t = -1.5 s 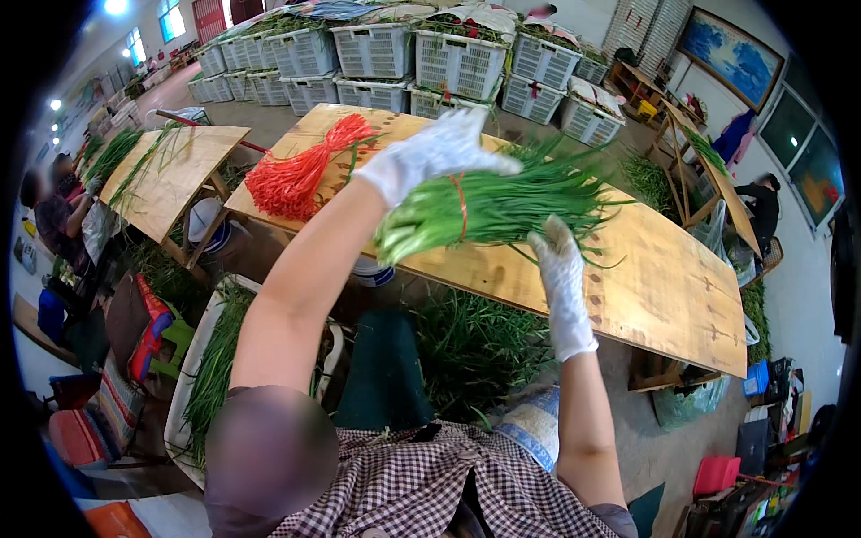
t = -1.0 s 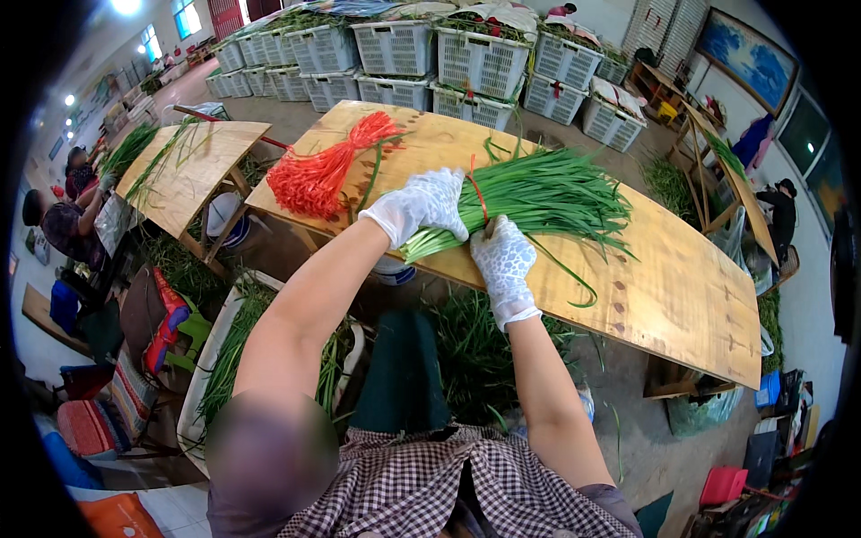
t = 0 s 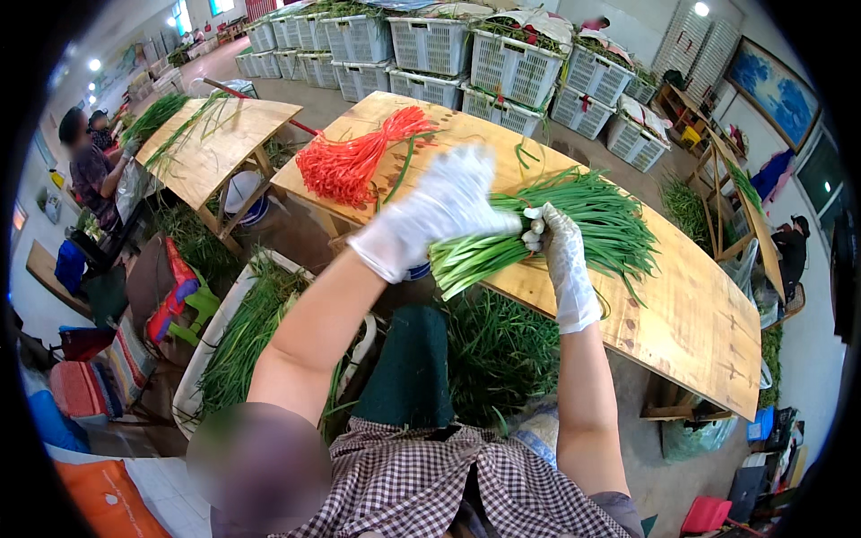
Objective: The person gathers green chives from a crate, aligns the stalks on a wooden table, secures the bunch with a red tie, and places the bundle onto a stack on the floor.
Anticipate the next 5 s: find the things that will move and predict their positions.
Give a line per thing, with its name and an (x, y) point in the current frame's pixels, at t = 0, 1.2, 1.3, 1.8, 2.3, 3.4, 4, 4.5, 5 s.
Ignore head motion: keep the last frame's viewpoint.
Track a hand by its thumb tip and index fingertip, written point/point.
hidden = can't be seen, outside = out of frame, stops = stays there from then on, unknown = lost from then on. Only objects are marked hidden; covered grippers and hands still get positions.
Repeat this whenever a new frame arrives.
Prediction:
tied bundle of green chives: (545, 231) (540, 161) (538, 149) (748, 454) (666, 536) outside outside outside outside
left hand: (505, 227)/(489, 150) (550, 214)/(553, 203) (579, 219)/(579, 204) (711, 456)/(753, 413) (679, 369)/(705, 352) (654, 325)/(692, 324) (657, 332)/(692, 330) (656, 328)/(691, 324) (660, 349)/(693, 339)
right hand: (547, 203)/(531, 212) (511, 270)/(512, 256) (508, 286)/(502, 266) (730, 472)/(733, 446) (616, 535)/(610, 518) outside outside outside outside

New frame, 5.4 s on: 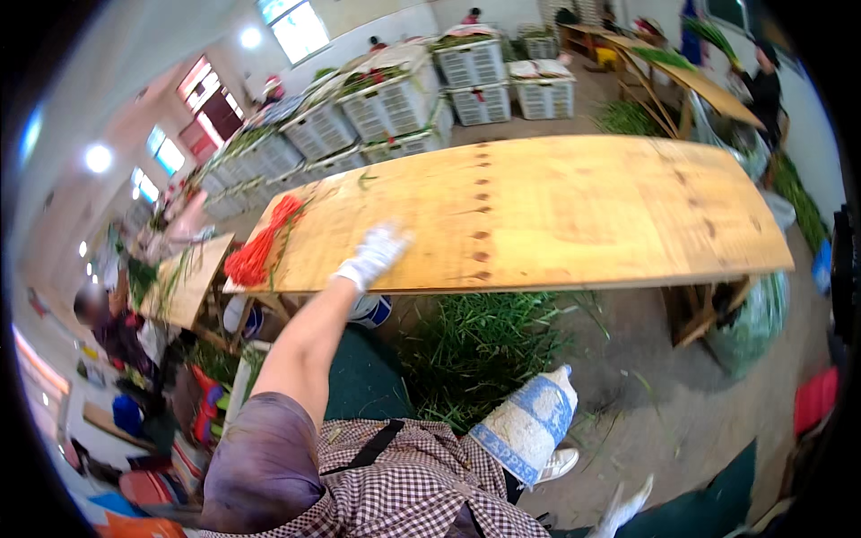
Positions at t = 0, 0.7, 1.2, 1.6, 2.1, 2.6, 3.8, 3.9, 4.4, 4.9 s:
single red tie: hidden hidden hidden hidden (241, 289) (431, 220) hidden hidden hidden hidden
loose bunch of green chives: hidden hidden hidden hidden hidden hidden hidden hidden (287, 402) (271, 419)
left hand: (436, 241)/(423, 220) (290, 309)/(279, 294) (349, 279)/(339, 260) (252, 270)/(245, 264) (208, 292)/(205, 291) (319, 240)/(315, 235) (290, 437)/(277, 427) (287, 429)/(274, 420) (296, 394)/(285, 382) (290, 412)/(267, 396)
right hand: (627, 486)/(655, 480) (418, 189)/(429, 161) (318, 237)/(316, 226) (326, 311)/(325, 307) (301, 244)/(290, 241) (417, 227)/(404, 218) (382, 242)/(379, 217) (336, 299)/(325, 277) (297, 383)/(292, 367) (273, 373)/(280, 369)

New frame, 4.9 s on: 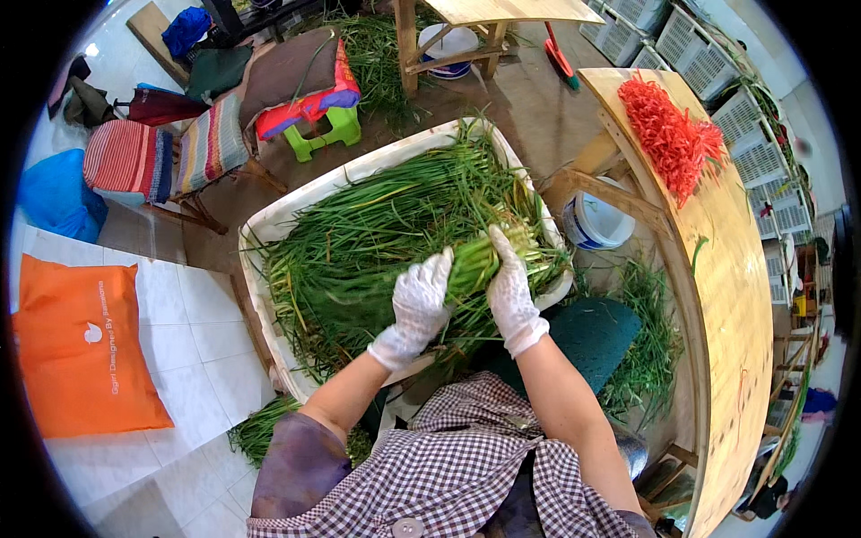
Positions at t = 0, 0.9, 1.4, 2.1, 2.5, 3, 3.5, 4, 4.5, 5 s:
loose bunch of green chives: (417, 280) (422, 365) (752, 360) (725, 342) (741, 348) (741, 361) (718, 433) hidden (830, 311) (826, 281)
left hand: (455, 295)/(449, 250) (392, 290)/(378, 265) (487, 350)/(507, 325) (621, 420)/(626, 398) (630, 357)/(637, 340) (643, 382)/(637, 374) (736, 352)/(749, 386) unknown
right hand: (496, 236)/(496, 228) (487, 364)/(490, 338) unknown

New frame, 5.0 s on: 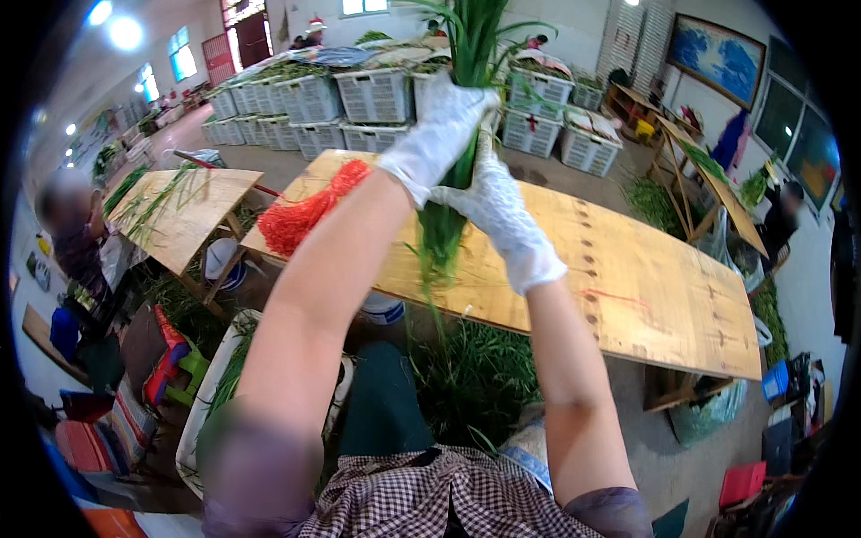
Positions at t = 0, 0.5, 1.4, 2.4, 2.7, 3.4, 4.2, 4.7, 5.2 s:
loose bunch of green chives: (460, 134) (456, 135) (389, 346) (393, 359) (410, 357) (386, 366) (365, 384) (365, 394) (382, 393)
left hand: (514, 104)/(489, 89) (472, 86)/(478, 86) (417, 343)/(419, 327) (274, 314)/(290, 338) (329, 268)/(328, 292) (268, 330)/(279, 347) (238, 348)/(253, 356) (239, 364)/(255, 376) (248, 331)/(262, 352)
right hand: (456, 188)/(488, 138) (575, 288)/(610, 240) (502, 386)/(511, 367) (512, 404)/(538, 373) (498, 407)/(506, 392) (558, 410)/(557, 405) (540, 394)/(552, 376) (535, 398)/(544, 382) (504, 390)/(500, 376)

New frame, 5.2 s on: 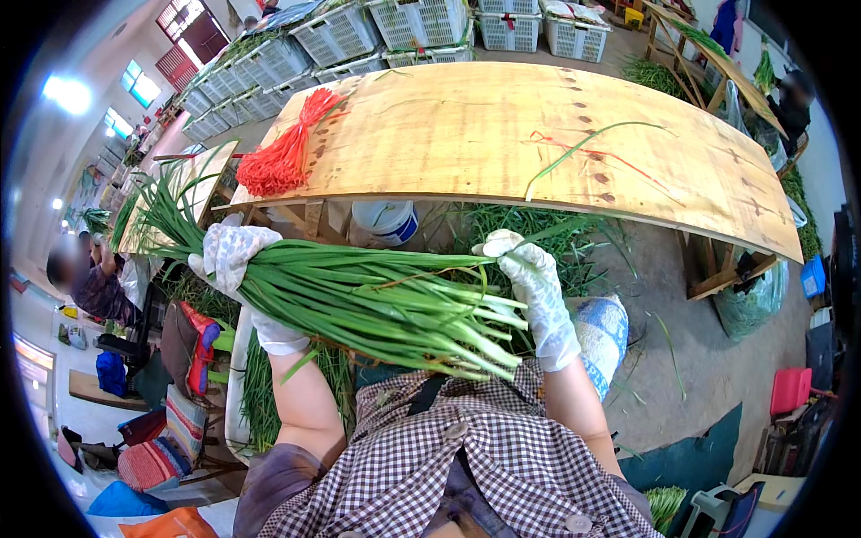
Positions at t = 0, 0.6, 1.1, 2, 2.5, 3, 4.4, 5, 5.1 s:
loose bunch of green chives: (343, 289) (336, 262) (368, 253) (340, 237) (362, 248) (349, 230) (339, 180) (324, 98) (325, 100)
left hand: (188, 255)/(210, 275) (192, 209)/(208, 230) (243, 174)/(256, 187) (211, 192)/(226, 202) (238, 175)/(251, 183) (231, 177)/(244, 181) (197, 126)/(208, 125) (201, 72)/(188, 63) (202, 77)/(183, 67)
right hand: (497, 265)/(488, 249) (490, 264)/(482, 252) (517, 266)/(508, 256) (587, 234)/(586, 220) (525, 243)/(516, 235) (492, 249)/(488, 218) (478, 232)/(475, 205) (489, 209)/(482, 195) (484, 205)/(474, 197)

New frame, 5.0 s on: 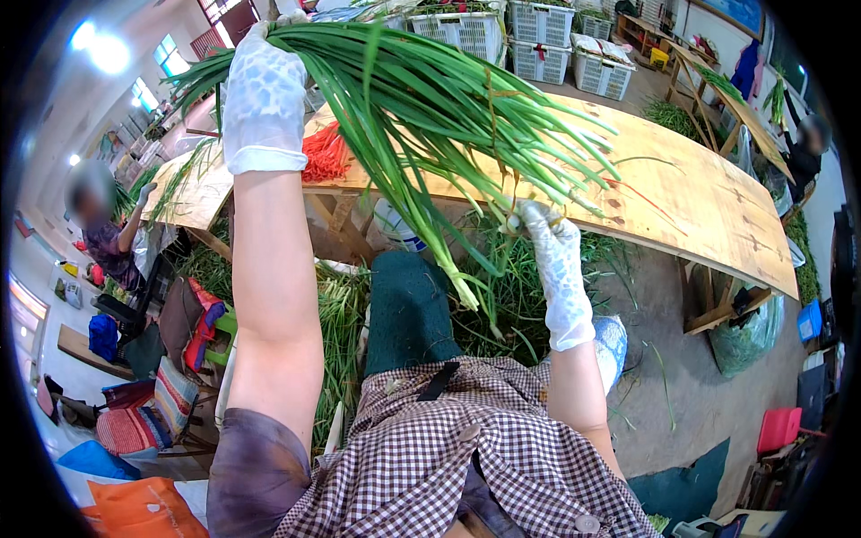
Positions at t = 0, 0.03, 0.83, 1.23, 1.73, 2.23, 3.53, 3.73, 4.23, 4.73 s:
loose bunch of green chives: (404, 94) (404, 96) (431, 72) (434, 78) (433, 80) (417, 71) (416, 62) (427, 59) (419, 57) (456, 66)
left hand: (301, 42)/(286, 31) (301, 47)/(280, 33) (300, 30)/(291, 23) (311, 37)/(307, 31) (320, 34)/(324, 33) (310, 10)/(322, 9) (309, 14)/(318, 11) (324, 19)/(332, 17) (307, 13)/(314, 9) (297, 32)/(306, 26)
right hand: (529, 213)/(524, 202) (527, 208)/(517, 202) (520, 215)/(507, 201) (525, 198)/(495, 203) (540, 220)/(512, 201) (573, 270)/(571, 267) (503, 263)/(502, 263) (528, 260)/(535, 245) (522, 222)/(507, 213) (459, 280)/(456, 256)

